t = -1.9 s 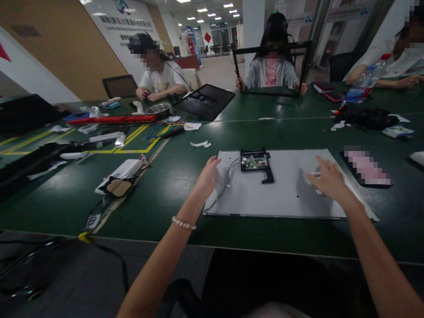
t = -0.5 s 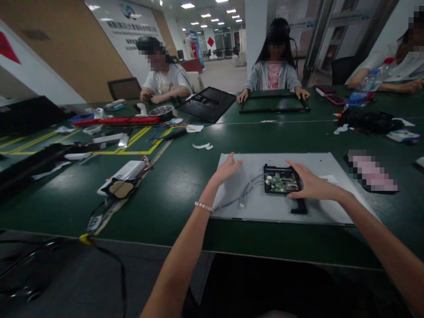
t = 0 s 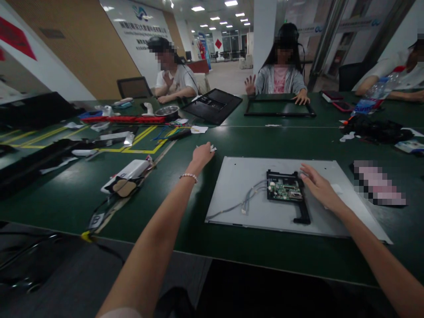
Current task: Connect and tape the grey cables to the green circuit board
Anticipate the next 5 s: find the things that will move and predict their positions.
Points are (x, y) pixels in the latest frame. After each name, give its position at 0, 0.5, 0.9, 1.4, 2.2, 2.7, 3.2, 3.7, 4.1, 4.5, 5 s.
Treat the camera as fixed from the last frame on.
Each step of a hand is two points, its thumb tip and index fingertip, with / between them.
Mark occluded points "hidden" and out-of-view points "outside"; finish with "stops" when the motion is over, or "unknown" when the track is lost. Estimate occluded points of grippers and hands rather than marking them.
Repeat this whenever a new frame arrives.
short white tape strip: (213, 148) hidden hidden hidden (242, 173) (238, 174) (244, 174) (238, 174) (261, 168) (269, 170) (279, 172)
left hand: (162, 155)/(160, 151) (159, 152)/(160, 154) (160, 151)/(162, 151) (188, 168)/(192, 166) (185, 173)/(187, 171) (183, 171)/(185, 171) (182, 170)/(184, 169) (181, 169)/(182, 171) (183, 170)/(186, 169) (217, 193)/(225, 179) (225, 200)/(230, 186)
right hand: (245, 177)/(244, 166) (242, 179)/(239, 169) (241, 181)/(240, 167) (240, 184)/(239, 169) (216, 178)/(208, 169) (194, 177)/(190, 178) (202, 172)/(199, 174) (190, 175)/(192, 174) (209, 168)/(205, 168) (240, 170)/(235, 169) (236, 175)/(231, 175)

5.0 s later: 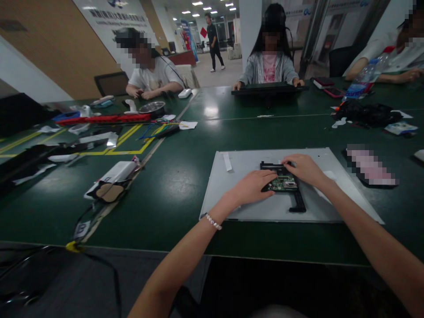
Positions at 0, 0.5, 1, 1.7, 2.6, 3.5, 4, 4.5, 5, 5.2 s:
long white tape strip: (227, 162) (227, 162) (229, 163) (231, 165) (248, 185) (252, 188) (245, 181) (244, 181) (247, 183) (249, 184)
short white tape strip: (272, 161) (282, 161) (285, 162) stops
left hand: (219, 193)/(224, 178) (219, 193)/(224, 178) (184, 160)/(187, 153) (172, 160)/(175, 158) (187, 181)/(190, 181) (193, 190)/(197, 187) (194, 196)/(199, 190) (194, 196)/(197, 188) (195, 196)/(196, 184) (195, 196)/(195, 185)
right hand: (230, 166)/(225, 166) (230, 167)/(226, 167) (233, 164)/(228, 163) (235, 165)/(229, 164) (206, 200)/(198, 200) (205, 198)/(199, 201) (204, 199)/(200, 202) (202, 207)/(200, 206) stops

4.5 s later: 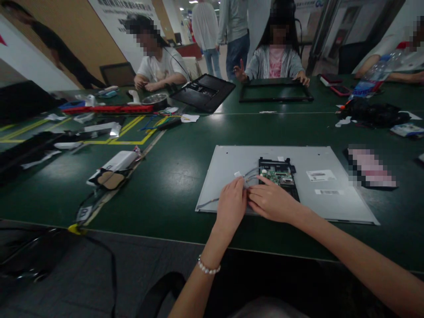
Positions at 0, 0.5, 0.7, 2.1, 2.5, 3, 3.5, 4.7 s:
grey metal display panel: (280, 180) (280, 180) (280, 180) (281, 182) (270, 180) (246, 177) (225, 174) (205, 169)
long white tape strip: (240, 178) (243, 180) (244, 181) (242, 188) stops
left hand: (189, 191)/(193, 183) (191, 191)/(192, 179) (191, 191)/(191, 180) (180, 187)/(180, 179) (180, 188)/(182, 183) (180, 187)/(184, 184) (178, 187)/(182, 183) (159, 171)/(160, 161)
right hand: (196, 202)/(195, 201) (197, 202)/(195, 202) (197, 203)/(196, 203) (289, 198)/(297, 183) (274, 193)/(276, 181) (239, 201)/(236, 189) (208, 213)/(206, 195) unknown

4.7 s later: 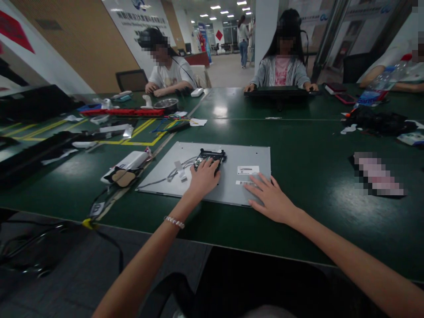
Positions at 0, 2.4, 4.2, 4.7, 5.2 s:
long white tape strip: (181, 171) hidden (199, 134) (199, 138) (199, 138)
short white tape strip: (219, 150) hidden (207, 138) stops

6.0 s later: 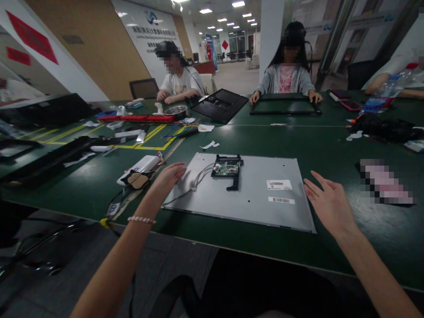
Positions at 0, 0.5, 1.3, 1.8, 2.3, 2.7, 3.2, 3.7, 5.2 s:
grey metal display panel: (244, 188) (263, 191) (269, 190) stops
green circuit board in black bracket with grey cables: (227, 168) (227, 168) (227, 168) (227, 168) (227, 168) (227, 168) (250, 170) (259, 177) (268, 183)
left hand: (134, 170)/(134, 166) (152, 174)/(153, 169) (179, 162)/(178, 155) (174, 165)/(175, 160) (175, 165)/(176, 159) (186, 169)/(183, 156) (190, 179)/(192, 157) (194, 186)/(203, 172) (202, 191)/(205, 165)
right hand: (268, 183)/(255, 172) (287, 182)/(278, 173) (238, 178)/(240, 167) (236, 179)/(237, 169) (236, 178)/(237, 168) (237, 180)/(238, 170) (239, 180)/(240, 170) (239, 180)/(241, 170) (226, 190)/(224, 166)

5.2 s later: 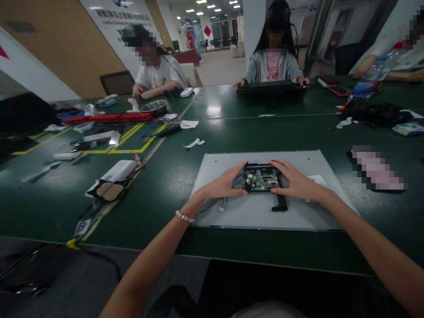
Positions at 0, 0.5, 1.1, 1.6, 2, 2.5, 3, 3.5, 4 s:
long white tape strip: (192, 143) (192, 143) (193, 141) (195, 140) (197, 140) (200, 139) (223, 165) (221, 160) (221, 162)
short white tape strip: (201, 142) (201, 142) (201, 142) (200, 140) (206, 145) (214, 152) (226, 163) stops
left hand: (192, 194)/(194, 163) (155, 157)/(158, 148) (135, 148)/(138, 149) (152, 146)/(147, 148) (145, 145)/(147, 147) (148, 146)/(149, 147) (172, 170)/(174, 170) (163, 163)/(166, 159) (158, 160)/(162, 159)

